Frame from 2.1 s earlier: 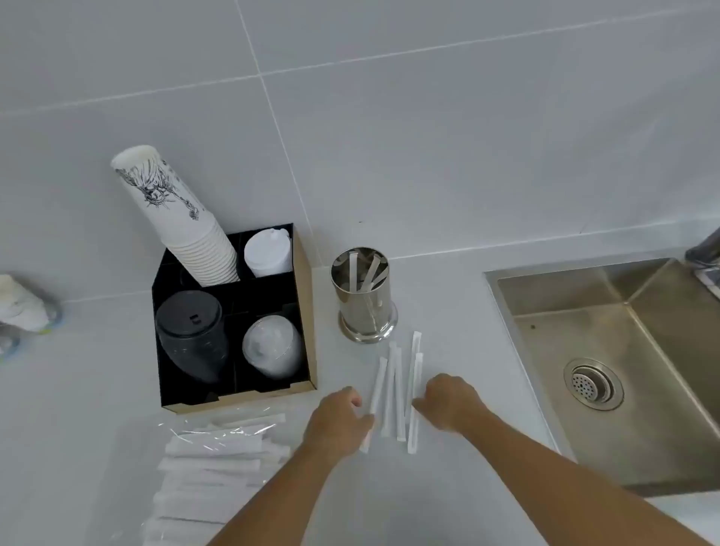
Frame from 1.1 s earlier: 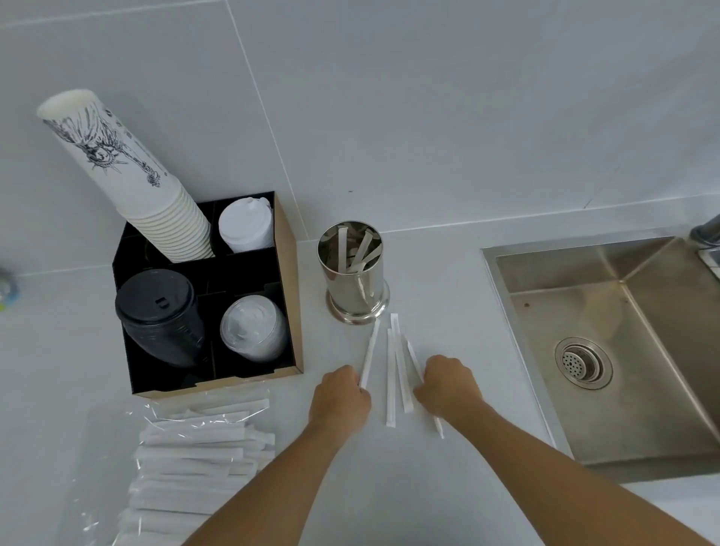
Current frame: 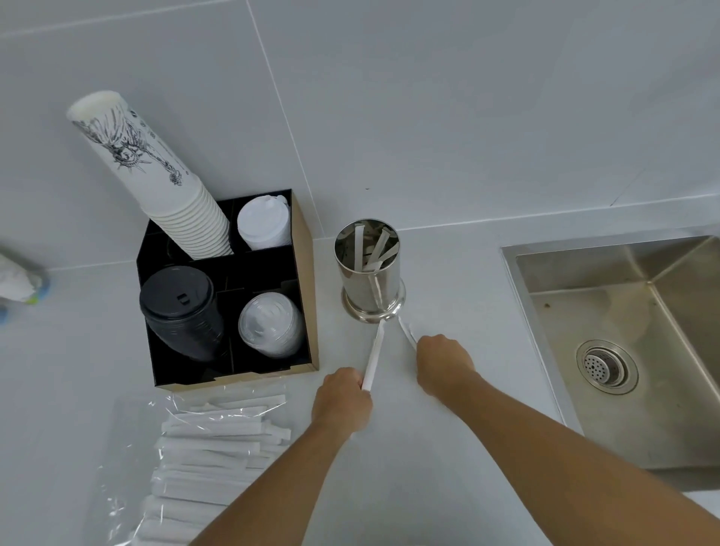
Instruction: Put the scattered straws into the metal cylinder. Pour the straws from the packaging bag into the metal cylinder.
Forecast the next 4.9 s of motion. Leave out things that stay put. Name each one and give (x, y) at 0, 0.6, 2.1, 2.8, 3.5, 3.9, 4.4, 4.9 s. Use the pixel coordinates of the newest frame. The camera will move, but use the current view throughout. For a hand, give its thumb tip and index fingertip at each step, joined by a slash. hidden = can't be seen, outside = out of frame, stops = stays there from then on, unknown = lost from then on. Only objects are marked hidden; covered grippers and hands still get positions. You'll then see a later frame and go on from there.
small bunch of wrapped straws: (372, 362) (373, 366) (371, 175) (354, 222) (356, 225) (363, 250) hidden hidden
small bunch of wrapped straws: (408, 335) (420, 349) (383, 157) (364, 209) (363, 215) (366, 246) hidden hidden
left hand: (360, 389)/(363, 396) (375, 392)/(373, 395) (366, 211)/(378, 210) (334, 239)/(337, 225) (335, 244)/(338, 236) (335, 245)/(339, 239) (332, 243)/(336, 241) (226, 354)/(240, 348)
right hand: (435, 369)/(426, 359) (426, 372)/(412, 357) (356, 173)/(363, 179) (347, 220)/(348, 218) (353, 226)/(353, 228) (368, 250)/(360, 262) (381, 230)/(370, 235) (391, 285)/(377, 292)

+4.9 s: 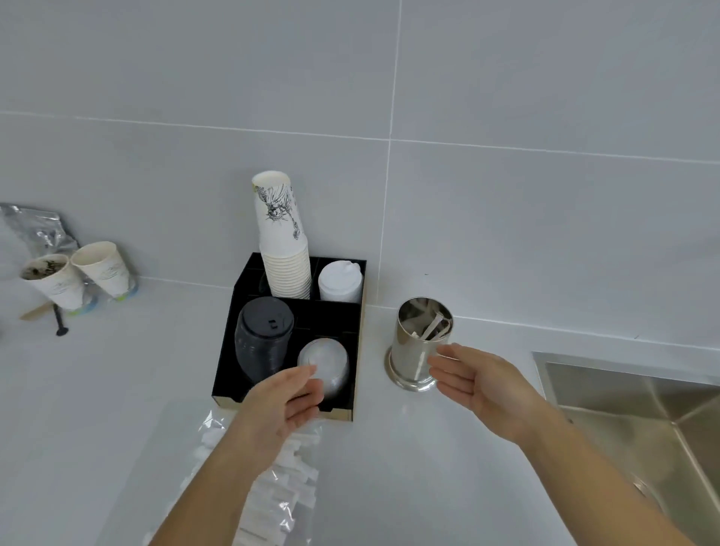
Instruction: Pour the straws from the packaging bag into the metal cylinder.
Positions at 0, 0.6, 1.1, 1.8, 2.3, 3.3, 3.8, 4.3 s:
clear plastic packaging bag: (219, 478) (219, 478) (208, 508) outside outside outside outside outside
large bundle of wrapped straws: (273, 484) (273, 484) (280, 512) outside outside outside stops
left hand: (306, 375)/(316, 374) (105, 494)/(108, 490) (133, 496)/(125, 501) (218, 537)/outside (331, 519)/(329, 531) (368, 502)/(370, 455) (359, 510)/(362, 458) (355, 447)/(365, 431)
right hand: (449, 352)/(435, 355) (345, 469)/(345, 470) (300, 535)/(297, 539) outside outside (420, 539)/(430, 498) (402, 512)/(417, 480) (401, 518)/(417, 480)

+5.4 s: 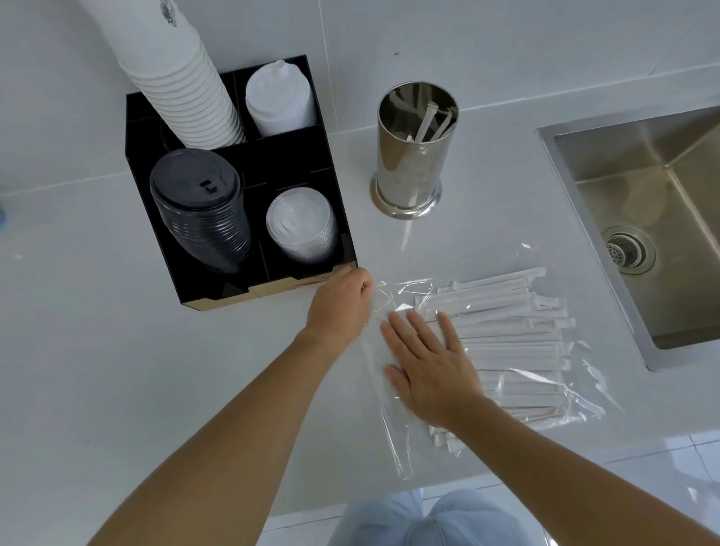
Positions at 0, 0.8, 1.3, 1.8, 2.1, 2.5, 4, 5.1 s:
left hand: (361, 283)/(364, 291) (359, 296)/(365, 303) (350, 308)/(356, 310) (348, 319)/(351, 319) (373, 316)/(356, 320) (374, 319)/(375, 317) (325, 362)/(324, 348) (368, 410)/(361, 400)
right hand: (392, 366)/(391, 329) (401, 367)/(396, 326) (409, 368)/(413, 328) (398, 382)/(411, 326) (398, 381)/(412, 325) (399, 380)/(412, 325) (410, 370)/(412, 331) (489, 268)/(472, 238)

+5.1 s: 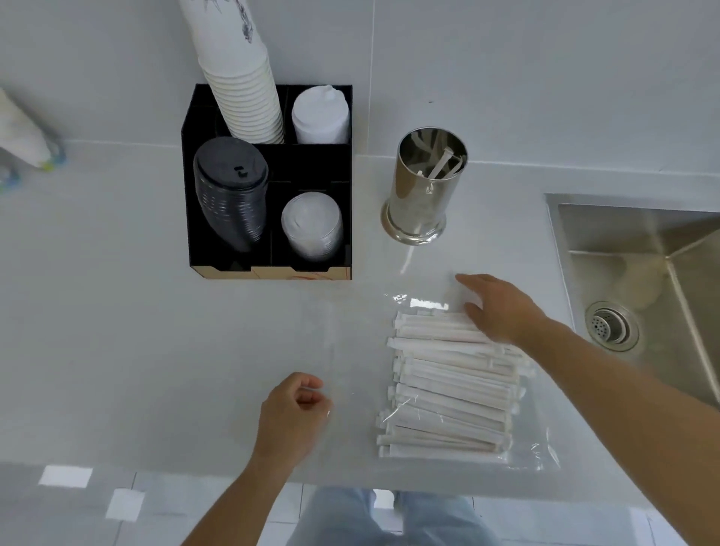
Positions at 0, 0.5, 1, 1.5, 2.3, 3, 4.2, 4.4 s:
clear plastic packaging bag: (433, 381) (430, 377) (445, 368) (444, 350) (442, 244) (525, 111) (614, 48) (651, 65)
large bundle of wrapped straws: (452, 385) (456, 383) (465, 377) (464, 374) (501, 298) (530, 195) (538, 170) (586, 180)
left hand: (327, 403)/(322, 392) (320, 426)/(316, 414) (436, 447)/(439, 457) (422, 413)/(426, 424) (418, 324)/(406, 319) (463, 177)/(470, 144) (479, 86)/(520, 84) (526, 96)/(571, 99)
right hand: (468, 304)/(460, 273) (458, 297)/(463, 305) (472, 290)/(483, 300) (488, 286)/(499, 293) (561, 159)/(589, 177) outside outside/(713, 178) outside

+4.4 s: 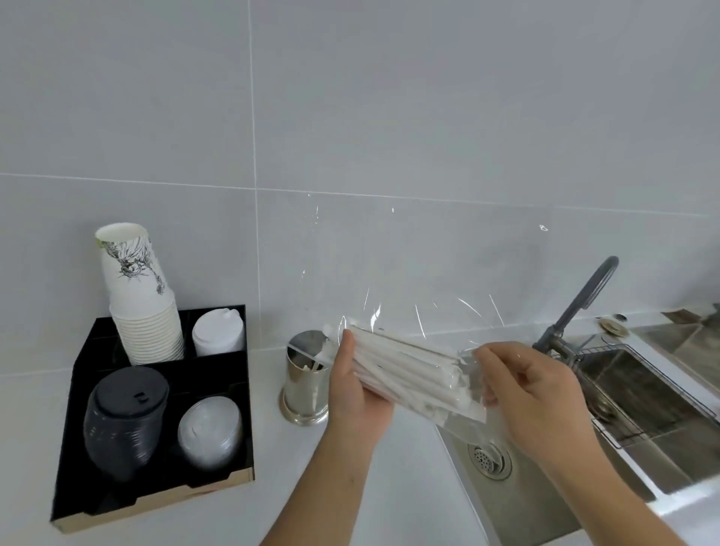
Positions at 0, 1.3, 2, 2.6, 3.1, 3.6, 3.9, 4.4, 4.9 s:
clear plastic packaging bag: (411, 310) (372, 302) (337, 274) (336, 259) (328, 258) (329, 257) (317, 260) (350, 232) (338, 234)
large bundle of wrapped straws: (399, 374) (382, 358) (343, 342) (345, 338) (337, 334) (341, 331) (335, 336) (329, 338) (324, 340)
left hand: (356, 329)/(381, 326) (339, 335)/(367, 330) (323, 337)/(347, 323) (338, 337)/(350, 322) (319, 329)/(342, 317) (336, 328)/(348, 311) (322, 332)/(336, 319) (323, 334)/(342, 331) (334, 333)/(345, 328)
right hand: (479, 353)/(470, 365) (423, 310)/(424, 330) (388, 278)/(390, 295) (395, 253)/(394, 269) (376, 245)/(374, 259) (380, 241)/(379, 253) (363, 244)/(361, 256) (386, 204)/(384, 216) (379, 206)/(376, 219)

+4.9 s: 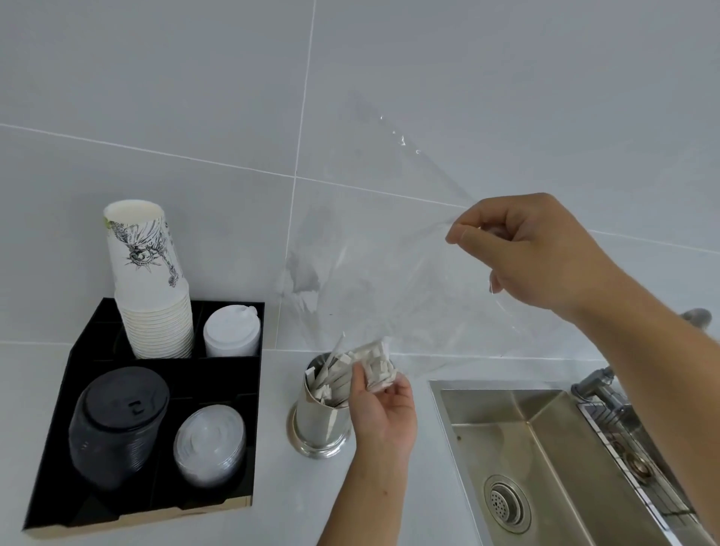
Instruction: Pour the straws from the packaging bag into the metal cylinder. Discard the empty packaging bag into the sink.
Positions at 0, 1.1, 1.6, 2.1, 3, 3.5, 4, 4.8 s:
clear plastic packaging bag: (388, 248) (466, 240) (553, 251) (625, 298) (579, 449) (469, 544) outside outside
left hand: (362, 357)/(377, 355) (353, 377)/(387, 379) (372, 379)/(401, 383) (423, 393)/(423, 390) (422, 484)/(418, 485) outside outside outside
right hand: (456, 227)/(449, 243) (548, 201)/(542, 218) (644, 213)/(632, 234) outside/(709, 287) (677, 403)/(669, 414) (569, 509)/(576, 537) outside outside

